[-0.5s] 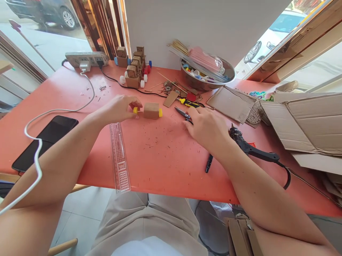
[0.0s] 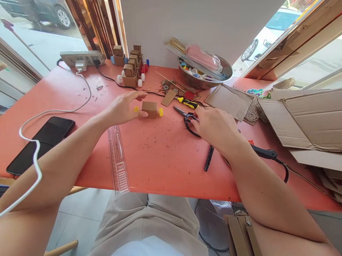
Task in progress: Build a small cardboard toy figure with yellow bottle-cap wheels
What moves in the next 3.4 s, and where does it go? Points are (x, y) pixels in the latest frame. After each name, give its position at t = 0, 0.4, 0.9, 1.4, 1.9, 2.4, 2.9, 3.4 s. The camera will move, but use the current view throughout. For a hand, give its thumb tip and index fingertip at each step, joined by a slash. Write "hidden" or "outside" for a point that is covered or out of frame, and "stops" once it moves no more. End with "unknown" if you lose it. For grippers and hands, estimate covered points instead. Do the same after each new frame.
small cardboard toy with yellow wheels: (150, 110) (145, 103) (149, 98) (150, 103) stops
black-handled scissors: (188, 119) (185, 116) (185, 109) (168, 122) (168, 122) (168, 122) (169, 121) (192, 109)
left hand: (147, 116)/(147, 99) (149, 107)/(145, 105) (150, 101)/(153, 103) (163, 108)/(159, 106) (168, 111)/(161, 107) (168, 111)/(161, 107) (167, 110)/(160, 107) (162, 107)/(153, 105)
right hand: (194, 120)/(192, 119) (191, 125)/(192, 125) (171, 113)/(174, 123) (163, 128)/(167, 125) (161, 130)/(170, 125) (161, 129)/(170, 126) (163, 127)/(171, 126) (190, 112)/(193, 116)

